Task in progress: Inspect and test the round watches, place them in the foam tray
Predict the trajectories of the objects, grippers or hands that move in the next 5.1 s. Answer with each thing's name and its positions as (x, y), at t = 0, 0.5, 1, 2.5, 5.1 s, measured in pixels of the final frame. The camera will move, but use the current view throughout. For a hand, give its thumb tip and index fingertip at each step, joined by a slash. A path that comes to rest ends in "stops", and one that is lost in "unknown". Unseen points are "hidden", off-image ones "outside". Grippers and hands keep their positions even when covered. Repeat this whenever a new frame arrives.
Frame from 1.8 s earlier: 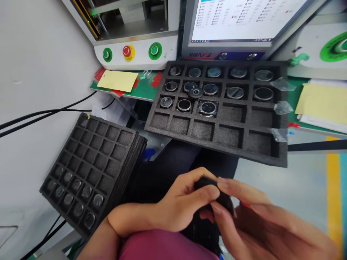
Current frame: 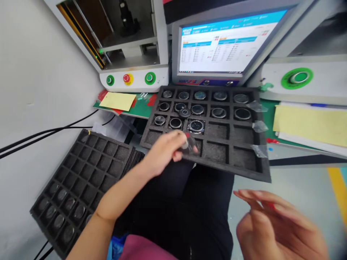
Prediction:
round black watch with silver bezel: (188, 143) (172, 104) (169, 106) stops
round black watch: (185, 113) (185, 113) (218, 143) (223, 220) (240, 254)
left hand: (188, 131)/(186, 143) (178, 106)/(174, 102) (212, 146)/(221, 136) (231, 252)/(244, 198) (239, 234)/(236, 240)
right hand: (241, 206)/(269, 208) (257, 198)/(260, 203) (260, 188)/(273, 181) (234, 228)/(236, 246) unknown

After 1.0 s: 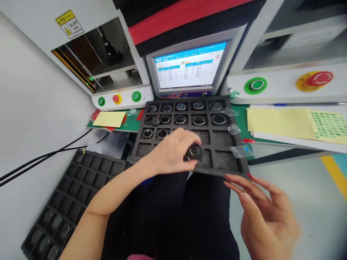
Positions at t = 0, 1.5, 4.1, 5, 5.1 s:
round black watch: (194, 152) (192, 223) (205, 253) (192, 247) (192, 242)
left hand: (191, 156)/(196, 146) (205, 255)/(205, 201) (199, 233)/(210, 243) (182, 225)/(196, 239) (181, 219)/(197, 235)
right hand: (233, 190)/(244, 182) (200, 230)/(206, 247) unknown

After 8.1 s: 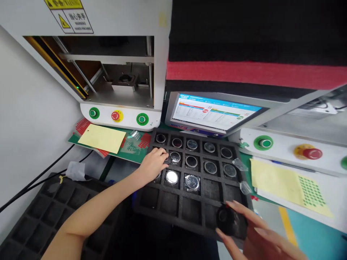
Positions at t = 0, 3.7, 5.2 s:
round black watch with silver bezel: (167, 158) (177, 146) (177, 147)
round black watch: (230, 220) (201, 152) (208, 155)
round black watch: hidden (306, 95) (261, 171)
left hand: (166, 166)/(167, 158) (142, 141)/(145, 135) (187, 151)/(183, 145)
right hand: (224, 226)/(249, 229) (319, 84)/(303, 88) (208, 158)/(209, 148)

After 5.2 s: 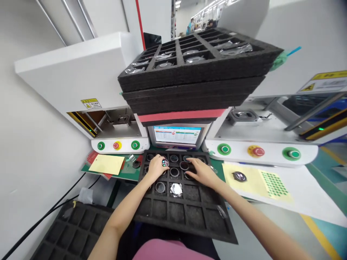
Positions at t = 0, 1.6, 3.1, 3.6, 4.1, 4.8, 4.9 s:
round black watch with silver bezel: (164, 163) hidden hidden hidden (122, 118) (119, 122) (119, 122)
round black watch: (190, 167) (191, 172) hidden hidden (242, 116) stops

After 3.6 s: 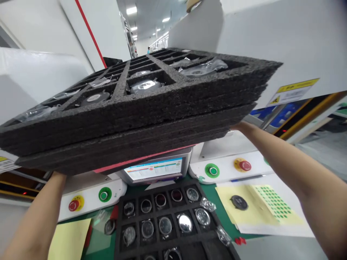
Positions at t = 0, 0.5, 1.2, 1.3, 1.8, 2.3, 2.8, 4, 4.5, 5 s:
round black watch with silver bezel: hidden (74, 167) (69, 175) (69, 175) (69, 175) hidden hidden hidden hidden hidden
round black watch: (110, 227) (110, 227) (110, 227) (110, 233) (112, 224) outside outside outside outside outside

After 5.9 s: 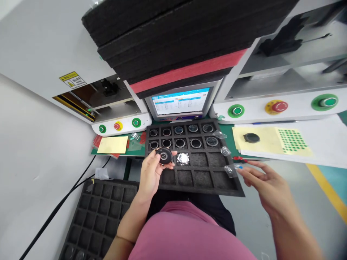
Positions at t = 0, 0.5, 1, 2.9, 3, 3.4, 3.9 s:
round black watch: (164, 156) (176, 162) (167, 164) hidden hidden hidden hidden
round black watch: (251, 137) (251, 137) (251, 137) (251, 137) (251, 137) (248, 131) (220, 148)
clear protective film with blue tab: (237, 168) (215, 171) (188, 174) hidden hidden hidden hidden
left hand: (162, 153)/(167, 151) (174, 163)/(179, 155) (159, 162)/(173, 158) outside outside (191, 134)/(221, 134) (199, 153)/(200, 156)

